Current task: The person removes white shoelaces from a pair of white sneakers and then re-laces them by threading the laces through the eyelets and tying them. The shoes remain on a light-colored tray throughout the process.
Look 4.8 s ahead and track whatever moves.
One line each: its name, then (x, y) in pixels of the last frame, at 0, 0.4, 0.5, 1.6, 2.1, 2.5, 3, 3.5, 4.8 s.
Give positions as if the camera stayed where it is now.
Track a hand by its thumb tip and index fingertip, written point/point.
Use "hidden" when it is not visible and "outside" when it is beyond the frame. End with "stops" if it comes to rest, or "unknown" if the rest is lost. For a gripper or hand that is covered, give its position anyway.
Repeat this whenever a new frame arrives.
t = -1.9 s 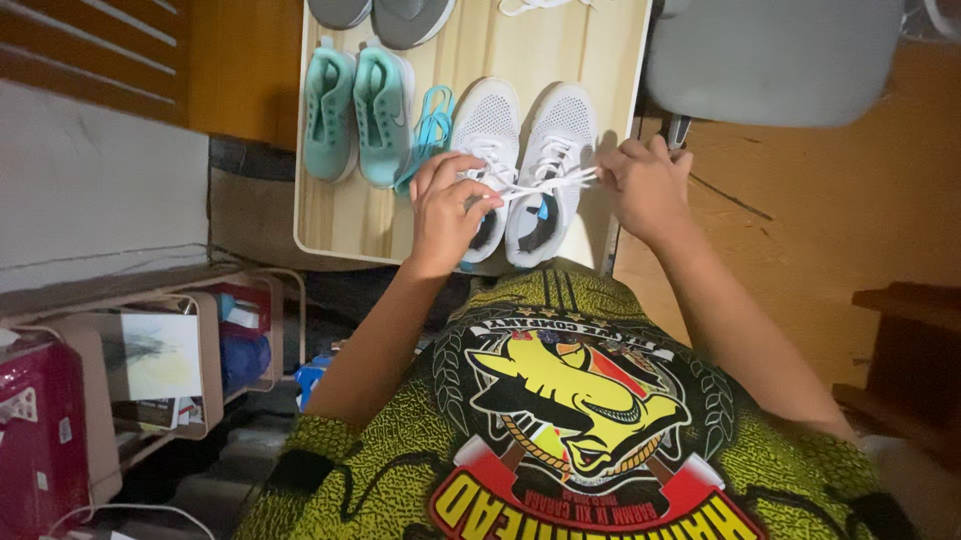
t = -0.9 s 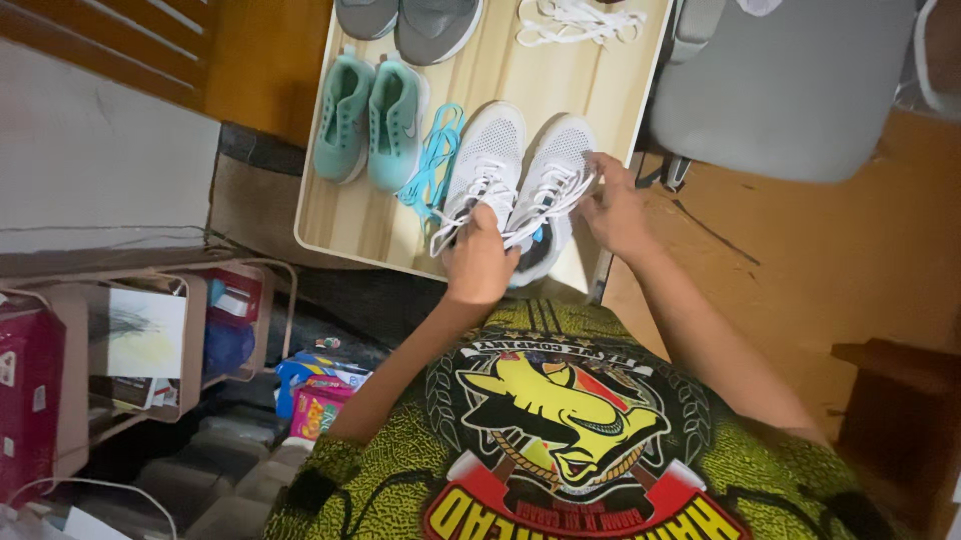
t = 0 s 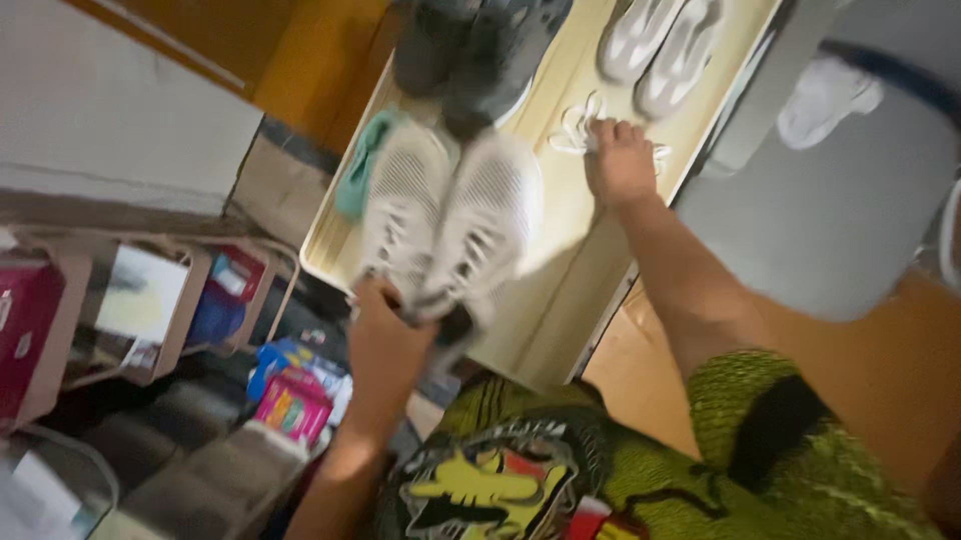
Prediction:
pair of white mesh sneakers: (443, 233) (351, 266) (345, 283) (367, 198) (493, 142) (577, 104) (664, 65) (664, 71) (576, 234)
pair of small white and beige sneakers: (661, 50) (661, 50) (661, 50) (644, 87) (547, 294) (545, 285) (569, 258) (569, 260) (544, 312)
white shoelace: (589, 132) (518, 289) (507, 331) (518, 337) stops
white shoelace: (592, 144) (512, 301) (503, 344) (521, 349) (521, 349) (521, 349) (521, 349) (521, 349) (506, 408)
left hand: (436, 312)/(392, 290) (357, 327)/(294, 304) (355, 333)/(290, 312) (330, 294)/(294, 246) unknown
right hand: (592, 158)/(595, 126) (538, 306)/(535, 284) (526, 341)/(519, 322) (654, 95)/(661, 71) (557, 290)/(562, 271) (546, 285)/(550, 244) (554, 279)/(557, 250) (555, 280)/(558, 255) (537, 376)/(548, 346)

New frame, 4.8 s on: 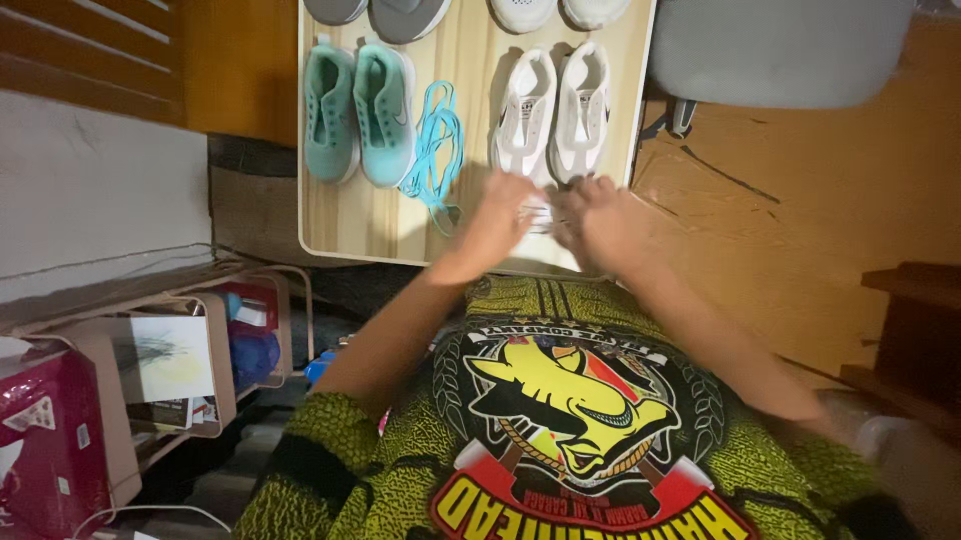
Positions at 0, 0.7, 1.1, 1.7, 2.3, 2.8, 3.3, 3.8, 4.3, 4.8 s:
white shoelace: (541, 212) (547, 211) (536, 216) (566, 111) (537, 134) (572, 119) (582, 110) (585, 113) (581, 147) (556, 156)
white shoelace: (541, 224) (554, 243) stops
left hand: (532, 214)/(543, 194) (507, 231)/(517, 197) (531, 224)/(531, 213) (285, 125)/(293, 161) (203, 153)/(190, 111) (541, 118)/(547, 105) (565, 139)/(570, 117) (570, 143)/(574, 120) (566, 182)/(534, 133) (450, 303)/(455, 292)
right hand: (565, 235)/(567, 203) (590, 213)/(584, 206) (575, 227)/(573, 182) (873, 95)/(847, 141) (903, 140)/(899, 144) (616, 113)/(618, 109) (585, 127)/(593, 118) (586, 128)/(593, 120) (590, 135)/(579, 140) (664, 2)/(667, 11)

